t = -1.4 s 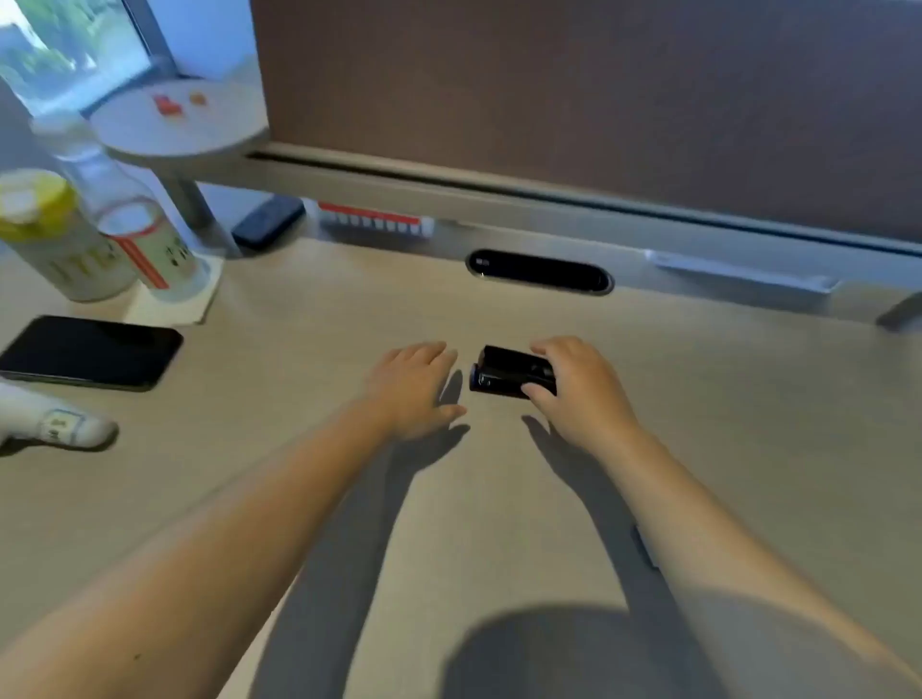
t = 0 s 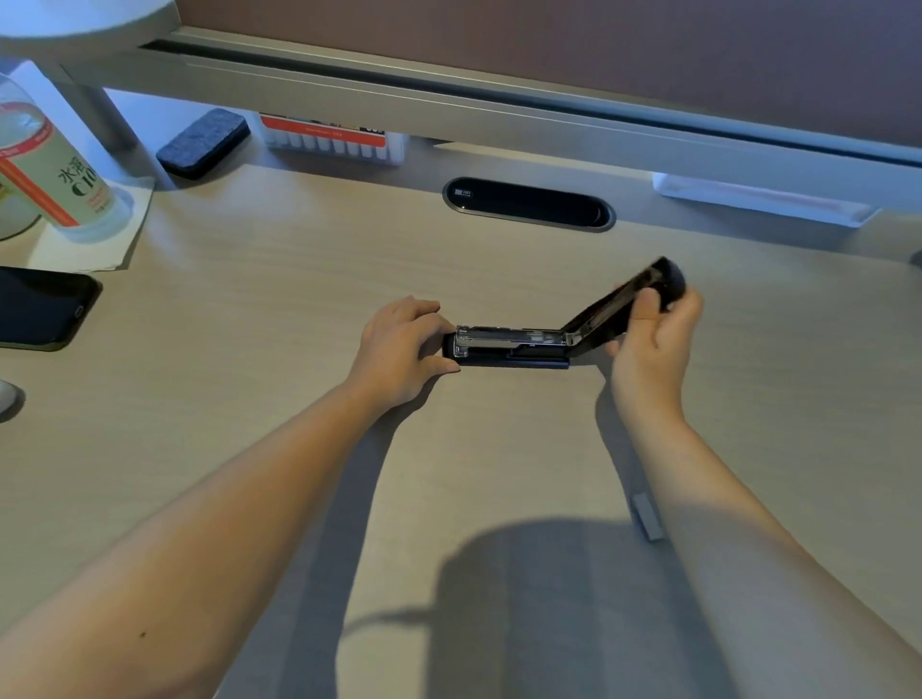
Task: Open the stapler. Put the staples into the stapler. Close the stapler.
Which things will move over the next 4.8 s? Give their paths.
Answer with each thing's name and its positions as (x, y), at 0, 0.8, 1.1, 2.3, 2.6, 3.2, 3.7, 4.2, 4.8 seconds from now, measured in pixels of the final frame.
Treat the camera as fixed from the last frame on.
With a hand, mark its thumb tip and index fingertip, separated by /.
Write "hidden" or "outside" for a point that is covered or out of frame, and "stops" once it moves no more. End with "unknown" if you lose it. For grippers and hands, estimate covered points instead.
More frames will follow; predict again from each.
black stapler: (540, 343) (566, 417) (569, 436) (559, 640) (554, 644) (558, 646) (542, 615) (497, 604) (478, 609)
silver strip of staples: (648, 516) (646, 525) (603, 561) (501, 662) (499, 659) (495, 658) (413, 615) stops
left hand: (457, 363)/(451, 330) (472, 441)/(461, 397) (473, 454)/(467, 412) (448, 647)/(455, 582) (452, 651)/(456, 583) (450, 649)/(454, 582) (432, 625)/(433, 560) (381, 594)/(387, 538) (394, 590)/(394, 534)
right hand: (647, 287)/(649, 277) (640, 530)/(653, 513) (617, 546)/(612, 529) (512, 668)/(504, 640) (512, 670)/(503, 642) (514, 686)/(512, 668) (521, 676)/(534, 617) (596, 632)/(641, 581) (487, 616)/(493, 550)

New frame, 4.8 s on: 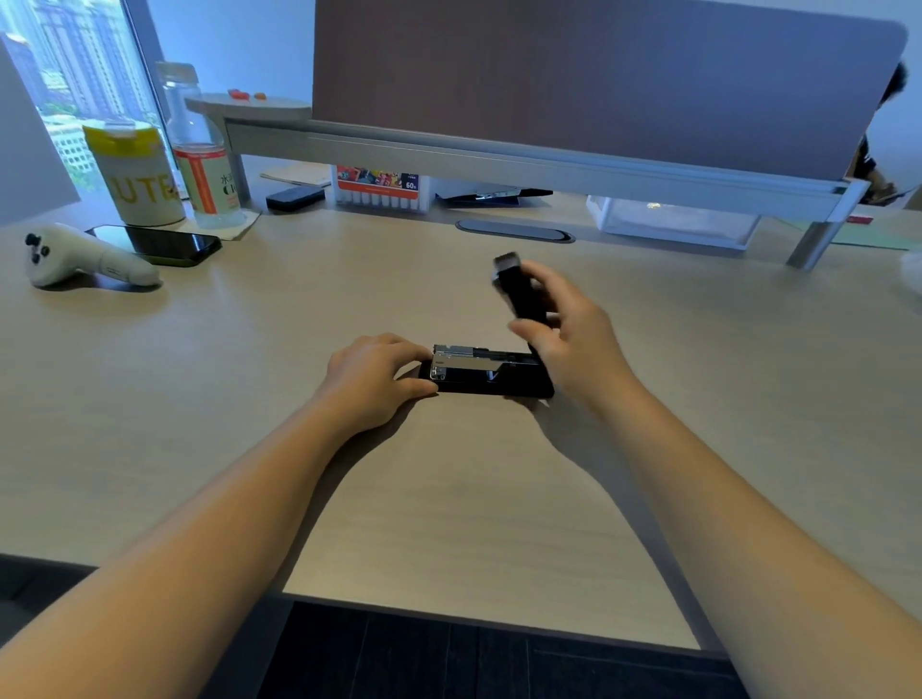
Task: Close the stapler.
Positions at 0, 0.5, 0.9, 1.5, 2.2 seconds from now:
black stapler: (504, 368) (484, 360) (494, 363) (497, 365) (510, 276)
left hand: (437, 377)/(435, 351) (440, 378)/(434, 352) (464, 318)/(449, 343) (460, 394)/(446, 363) (477, 285)/(471, 274)
right hand: (513, 318)/(514, 256) (484, 363)/(490, 304) (513, 384)/(521, 341) (522, 389)/(535, 344) (529, 291)/(539, 266)

